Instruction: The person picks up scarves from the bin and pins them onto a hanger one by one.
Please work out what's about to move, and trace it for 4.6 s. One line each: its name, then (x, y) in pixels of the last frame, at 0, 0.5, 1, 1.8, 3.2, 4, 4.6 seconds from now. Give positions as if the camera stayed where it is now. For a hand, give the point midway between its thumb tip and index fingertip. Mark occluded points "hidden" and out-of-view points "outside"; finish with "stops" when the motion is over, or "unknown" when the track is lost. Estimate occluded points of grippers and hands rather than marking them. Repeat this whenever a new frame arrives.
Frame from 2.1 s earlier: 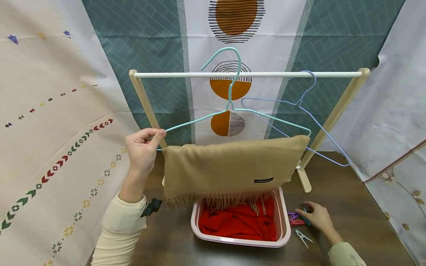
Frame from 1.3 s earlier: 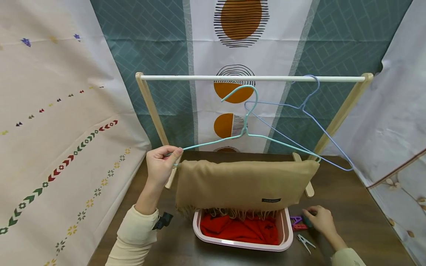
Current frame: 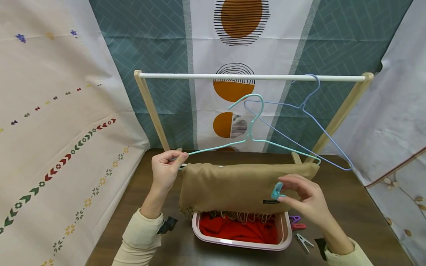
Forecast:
mint green hanger: (250, 139) (255, 142) (265, 143) (275, 149) (257, 144) stops
tan fringed scarf: (245, 188) (247, 190) (256, 194) (267, 193) (255, 188) stops
teal clothespin: (278, 191) (257, 182) (239, 174) (218, 177) (207, 170) stops
left hand: (185, 157) (189, 159) (198, 159) (205, 164) (193, 163) stops
right hand: (279, 190) (256, 182) (237, 177) (218, 176) (296, 203) (295, 217) (295, 224)

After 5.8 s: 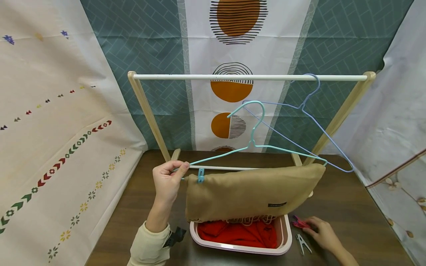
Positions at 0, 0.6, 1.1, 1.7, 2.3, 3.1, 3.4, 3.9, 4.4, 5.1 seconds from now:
mint green hanger: (252, 146) (252, 145) (251, 145) (251, 145) (251, 145) (252, 147) (252, 148) (252, 156) (249, 151) (245, 149)
red clothespin: (301, 224) (312, 218) (313, 210) (315, 200) (315, 191) (318, 177) (317, 174) (308, 174) (306, 173) (303, 170)
right hand: (302, 226) (311, 225) (311, 216) (311, 203) (311, 193) (316, 178) (316, 176) (308, 177) (303, 174) (305, 166)

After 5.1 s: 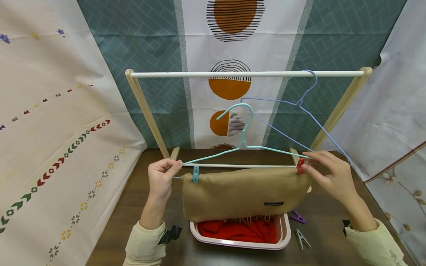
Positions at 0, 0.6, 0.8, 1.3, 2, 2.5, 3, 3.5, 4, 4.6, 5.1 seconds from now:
mint green hanger: (243, 146) (244, 149) (243, 150) (248, 147) (240, 135) (226, 115) (216, 85) (208, 78) (193, 104) (189, 105) (188, 107)
tan fringed scarf: (245, 194) (248, 199) (248, 200) (249, 195) (246, 189) (236, 173) (226, 150) (220, 140) (209, 151) (201, 150) (198, 152)
teal clothespin: (196, 174) (196, 177) (196, 174) (201, 167) (199, 155) (191, 138) (183, 111) (182, 101) (175, 124) (169, 121) (171, 120)
red clothespin: (300, 166) (307, 181) (306, 183) (307, 183) (302, 175) (287, 155) (275, 128) (258, 120) (241, 136) (232, 140) (226, 149)
left hand: (179, 164) (181, 165) (176, 158) (152, 144) (145, 119) stops
right hand: (302, 162) (305, 171) (306, 174) (308, 174) (303, 165) (288, 143) (276, 114) (257, 107) (238, 125) (228, 132) (233, 143)

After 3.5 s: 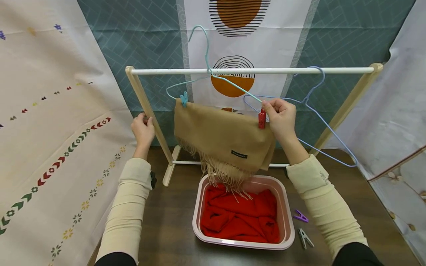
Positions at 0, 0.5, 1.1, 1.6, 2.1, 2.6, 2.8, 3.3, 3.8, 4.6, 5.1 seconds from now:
mint green hanger: (210, 75) (195, 102) (191, 103) stops
tan fringed scarf: (223, 139) (212, 151) (204, 149) (201, 151) stops
teal clothespin: (184, 99) (176, 123) (170, 119) stops
red clothespin: (262, 119) (244, 135) (235, 139) (229, 148) stops
left hand: (147, 115) (147, 116) (147, 116) (146, 116) (147, 117) (149, 124) (153, 128) (179, 146) (202, 166) (249, 188) (266, 194)
right hand: (262, 106) (241, 123) (232, 131) (236, 142) (255, 158) (277, 184) (281, 191) (282, 198) stops

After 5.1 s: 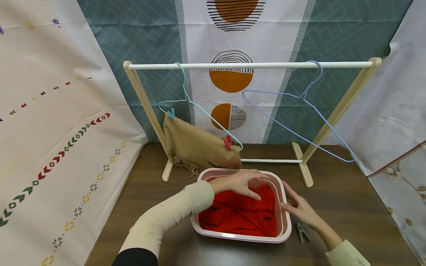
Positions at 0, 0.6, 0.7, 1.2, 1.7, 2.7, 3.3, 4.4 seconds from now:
red fringed scarf: (238, 211) (238, 211) (238, 211) (241, 212) (241, 210) (240, 204) (241, 200) (237, 177)
left hand: (264, 190) (264, 200) (262, 202) (257, 202) (253, 190) (252, 175) (253, 169) (238, 137)

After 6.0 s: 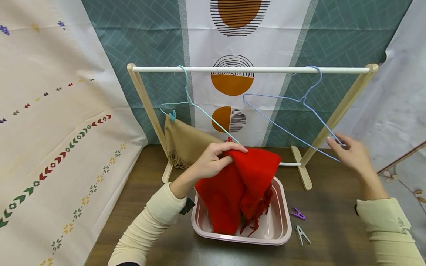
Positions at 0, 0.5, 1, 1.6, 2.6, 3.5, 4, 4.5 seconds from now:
red fringed scarf: (238, 186) (236, 188) (233, 185) (236, 177) (259, 187) (266, 196) (265, 192) (254, 181)
lavender blue hanger: (302, 102) (299, 102) (317, 95) (303, 134) (263, 136) (258, 130) (265, 127) (264, 131)
left hand: (239, 154) (239, 155) (234, 152) (236, 138) (271, 149) (241, 178) (223, 179) (210, 137)
right hand: (329, 136) (315, 139) (327, 145) (323, 185) (291, 195) (296, 188) (301, 185) (304, 189)

